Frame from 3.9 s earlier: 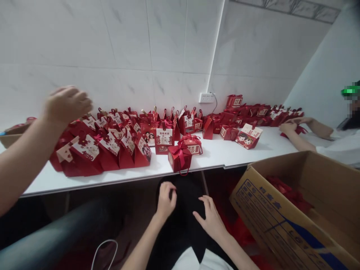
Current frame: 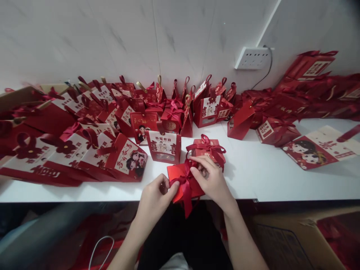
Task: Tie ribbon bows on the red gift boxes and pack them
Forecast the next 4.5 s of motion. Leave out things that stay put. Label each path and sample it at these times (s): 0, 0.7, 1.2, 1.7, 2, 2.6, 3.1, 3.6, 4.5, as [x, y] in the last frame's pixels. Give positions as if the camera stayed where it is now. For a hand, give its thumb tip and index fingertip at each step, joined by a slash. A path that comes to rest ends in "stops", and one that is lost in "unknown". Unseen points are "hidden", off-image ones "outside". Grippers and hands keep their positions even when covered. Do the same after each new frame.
left hand: [175, 181]/[166, 191] [171, 169]/[170, 174] [176, 174]/[172, 167] [184, 179]/[178, 166] [184, 179]/[178, 167] [186, 179]/[179, 168] [175, 175]/[167, 174] [176, 175]/[169, 186] [176, 172]/[170, 184]
right hand: [193, 167]/[189, 158] [197, 178]/[197, 173] [196, 192]/[206, 203] [199, 190]/[206, 202] [195, 203]/[200, 216] [211, 188]/[217, 201] [195, 168]/[196, 166] [201, 174]/[207, 183] [200, 176]/[208, 191]

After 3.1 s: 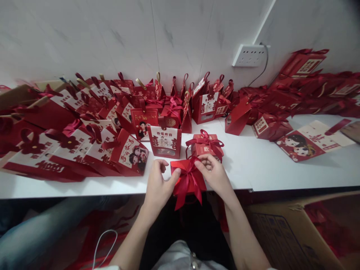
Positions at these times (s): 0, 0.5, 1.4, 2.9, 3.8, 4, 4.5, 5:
left hand: [176, 168]/[169, 167] [177, 168]/[171, 178] [177, 165]/[172, 176] [175, 167]/[170, 173] [189, 172]/[180, 162] stops
right hand: [195, 160]/[196, 159] [200, 165]/[207, 174] [199, 168]/[207, 181] [209, 173]/[207, 185] [197, 199]/[204, 211] [198, 199]/[202, 209] [176, 199]/[172, 217] [179, 207]/[175, 226]

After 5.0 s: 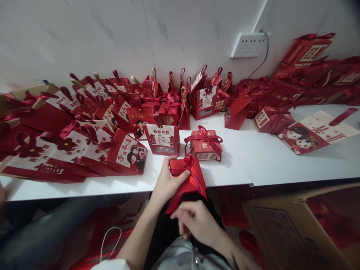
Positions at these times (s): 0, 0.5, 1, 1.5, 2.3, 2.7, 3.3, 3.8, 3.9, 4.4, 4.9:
plain red gift box with ribbon bow: [187, 176] [189, 176] [190, 178] [188, 177] [190, 177] [191, 177] [199, 177] [260, 209] [274, 217] [298, 231] [289, 227]
left hand: [188, 170]/[178, 159] [190, 170]/[180, 159] [176, 165]/[170, 160] [176, 166]/[171, 177] [173, 167]/[171, 177] [174, 167]/[173, 165] [188, 173]/[185, 175] [271, 245]/[284, 258] [285, 260]/outside outside outside
right hand: [178, 205]/[175, 223] [194, 200]/[195, 220] [199, 157]/[202, 162] [203, 164]/[205, 171] [207, 167]/[211, 178] [213, 184]/[209, 168] [202, 195]/[216, 159] [249, 222]/[298, 191] [258, 228]/[316, 199] [280, 238]/outside [269, 234]/[350, 210]

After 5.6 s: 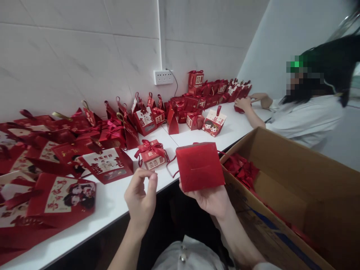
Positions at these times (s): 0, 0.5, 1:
left hand: [152, 173]/[154, 179] [164, 179]/[165, 185] [158, 175]/[165, 164]
right hand: [208, 164]/[188, 169] [210, 163]/[188, 168] [192, 190]/[212, 158]

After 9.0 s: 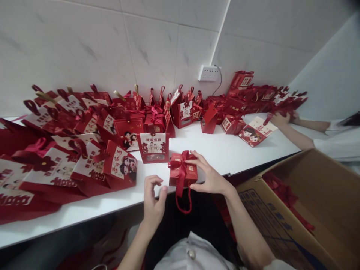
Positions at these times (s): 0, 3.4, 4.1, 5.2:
right hand: [192, 182]/[187, 161] [235, 241]/[240, 246] [197, 157]/[201, 165] [216, 138]/[218, 148]

